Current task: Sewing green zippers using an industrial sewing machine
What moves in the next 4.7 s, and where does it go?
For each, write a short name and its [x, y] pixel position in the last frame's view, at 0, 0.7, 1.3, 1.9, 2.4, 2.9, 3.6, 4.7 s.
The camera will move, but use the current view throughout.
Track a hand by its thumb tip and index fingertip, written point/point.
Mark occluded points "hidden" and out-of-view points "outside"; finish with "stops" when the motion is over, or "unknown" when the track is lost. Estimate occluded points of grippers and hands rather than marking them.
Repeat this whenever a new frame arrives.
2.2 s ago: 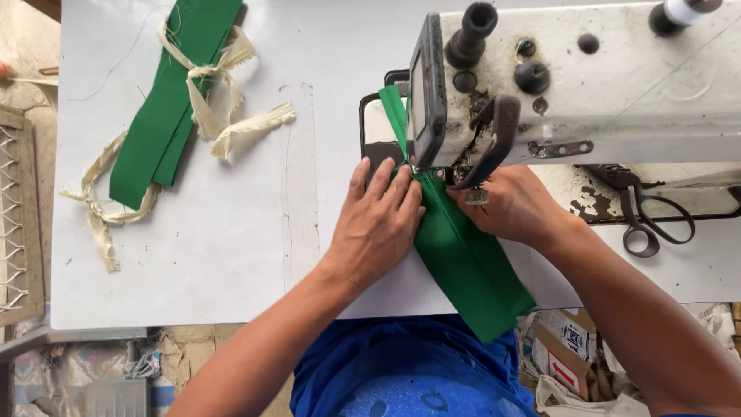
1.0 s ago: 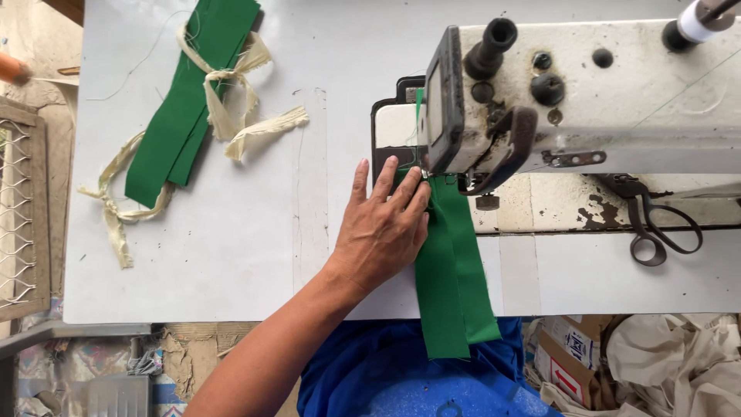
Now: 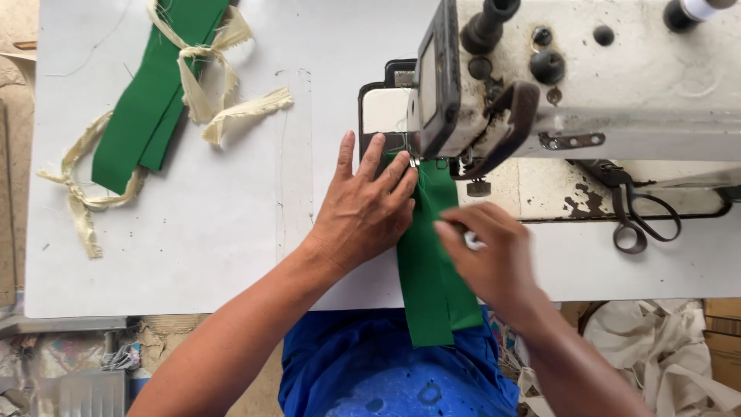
green fabric panel with zipper: [433, 246] [421, 246] [429, 273] [432, 277] [430, 277] [429, 292] [433, 257] [427, 246]
left hand: [412, 202]/[416, 172] [383, 250]/[409, 216] [423, 368]/[430, 363] [436, 383]/[441, 376] [434, 387]/[436, 377] [424, 376]/[429, 367] [408, 217]/[423, 205] [400, 262]/[425, 243]
right hand: [447, 226]/[452, 215] [427, 210]/[437, 206] [458, 216]/[428, 218] [430, 214]/[420, 218] [429, 285]/[435, 282] [436, 347]/[433, 330] [429, 344]/[428, 332] [425, 328]/[424, 321]

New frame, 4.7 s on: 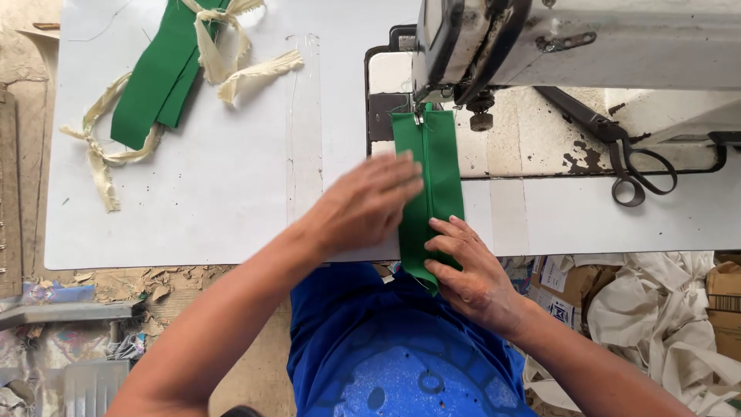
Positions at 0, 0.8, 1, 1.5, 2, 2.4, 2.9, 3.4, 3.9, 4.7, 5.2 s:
green fabric panel with zipper: [427, 192] [428, 190] [430, 191] [428, 190] [422, 169] [418, 143] [419, 131] [422, 132] [420, 133] [403, 80] [405, 66]
left hand: [401, 208]/[425, 190] [415, 191]/[425, 168] [420, 196]/[425, 174] [420, 202]/[426, 174] [413, 201]/[423, 173] [411, 174]/[425, 148] [396, 185]/[390, 172] [431, 252]/[410, 217] [399, 198]/[410, 180] [400, 157]/[410, 138] [408, 149]/[409, 148]
right hand: [426, 271]/[424, 265] [427, 273]/[426, 265] [430, 272]/[428, 265] [433, 274]/[426, 264] [434, 269]/[415, 256] [424, 233]/[413, 226] [424, 208]/[418, 200] [427, 211]/[420, 203] [424, 212]/[418, 206] [421, 147]/[414, 142] [421, 155]/[419, 149]

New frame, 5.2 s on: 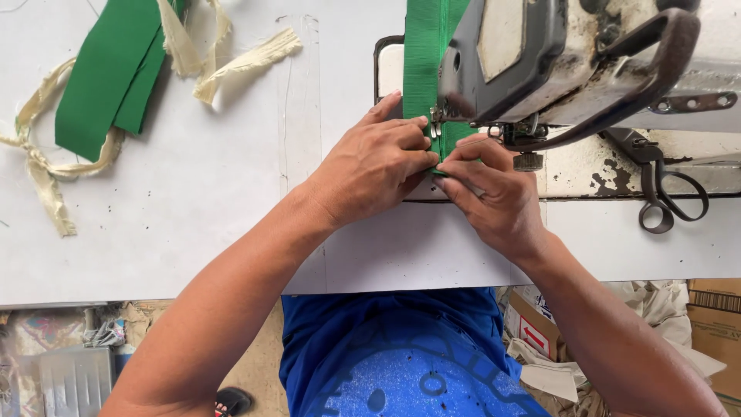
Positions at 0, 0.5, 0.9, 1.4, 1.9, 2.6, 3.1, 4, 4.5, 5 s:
green fabric panel with zipper: [431, 70] [430, 60] [429, 58] [431, 57] [431, 59] [429, 62] [431, 51] stops
left hand: [428, 168]/[430, 167] [429, 166]/[437, 159] [430, 159]/[431, 155] [428, 170]/[432, 154] [428, 169]/[425, 172] [424, 185]/[419, 182] [437, 172]/[424, 173] [426, 143]/[419, 144] [435, 152]/[430, 149] [434, 151]/[432, 148]
right hand: [444, 177]/[443, 171] [446, 167]/[447, 174] [443, 174]/[445, 181] [439, 170]/[431, 161] [459, 158]/[452, 147] [448, 178]/[443, 165] [452, 172]/[449, 163] [439, 162]/[440, 167] [451, 150]/[455, 141] [445, 157]/[447, 148]

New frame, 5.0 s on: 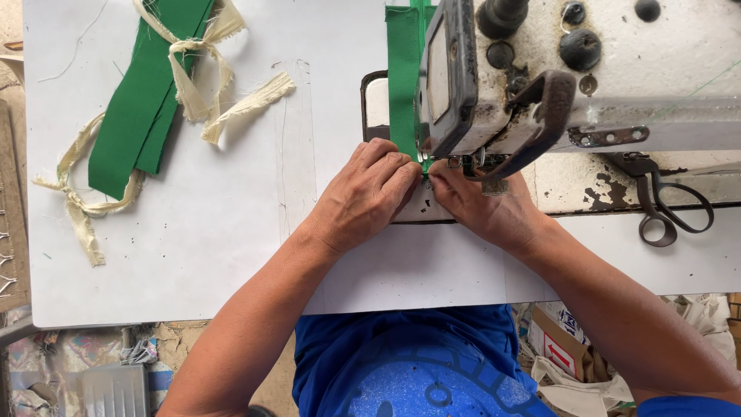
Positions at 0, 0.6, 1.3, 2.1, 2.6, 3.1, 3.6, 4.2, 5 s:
green fabric panel with zipper: [409, 81] [408, 80] [408, 79] [407, 83] [407, 89] [409, 97] [412, 99] [411, 94] [412, 89]
left hand: [417, 173]/[415, 170] [418, 171]/[417, 171] [420, 170]/[417, 172] [420, 172]/[418, 171] [416, 167]/[417, 173] [413, 199]/[413, 200] [406, 205]/[413, 201] [411, 198]/[418, 197] [402, 204]/[421, 193]
right hand: [432, 177]/[433, 169] [432, 172]/[430, 168] [429, 170]/[425, 163] [431, 169]/[428, 167] [424, 182]/[426, 179] [427, 193]/[434, 191] [467, 181]/[455, 174] [445, 195]/[425, 181] [440, 196]/[428, 189]

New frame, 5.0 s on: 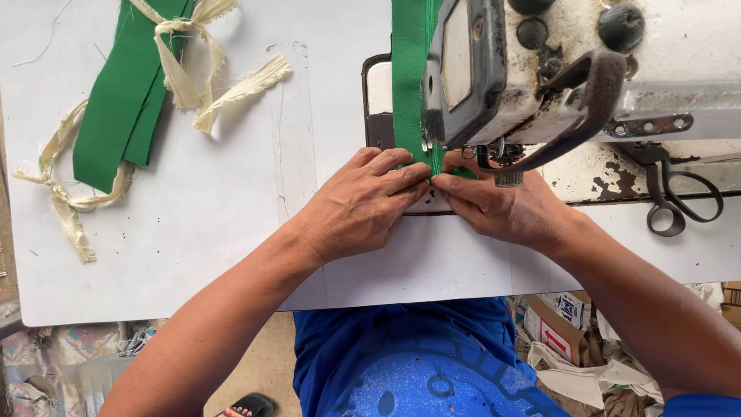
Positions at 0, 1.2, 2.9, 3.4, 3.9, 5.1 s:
green fabric panel with zipper: [417, 74] [418, 35] [423, 23] [352, 69] [320, 160] [313, 140]
left hand: [405, 196]/[426, 185] [395, 173]/[420, 152] [381, 170]/[421, 134] [430, 190]/[425, 148] [402, 169]/[405, 179] [412, 179]/[422, 155]
right hand: [445, 187]/[433, 180] [448, 183]/[430, 154] unknown

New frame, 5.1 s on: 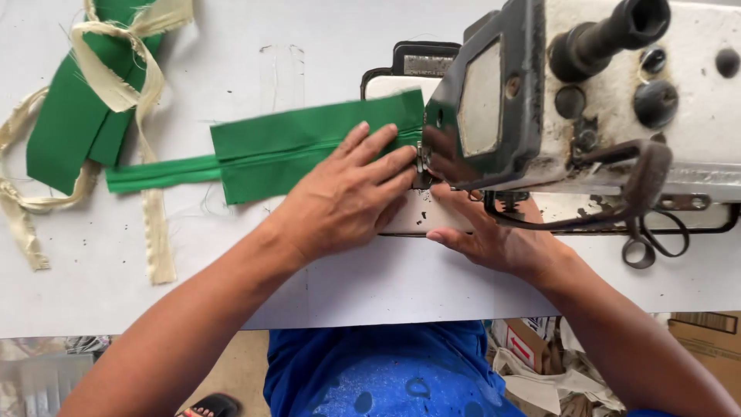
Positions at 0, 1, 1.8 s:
green fabric panel with zipper: [303, 151] [287, 154] [241, 282]
black tailor's scissors: [639, 226] [639, 237] [503, 303]
left hand: [405, 199]/[417, 175] [365, 87]/[358, 88] [235, 188]/[220, 190]
right hand: [431, 238]/[435, 192] [576, 186]/[581, 178] [443, 215]/[466, 218]

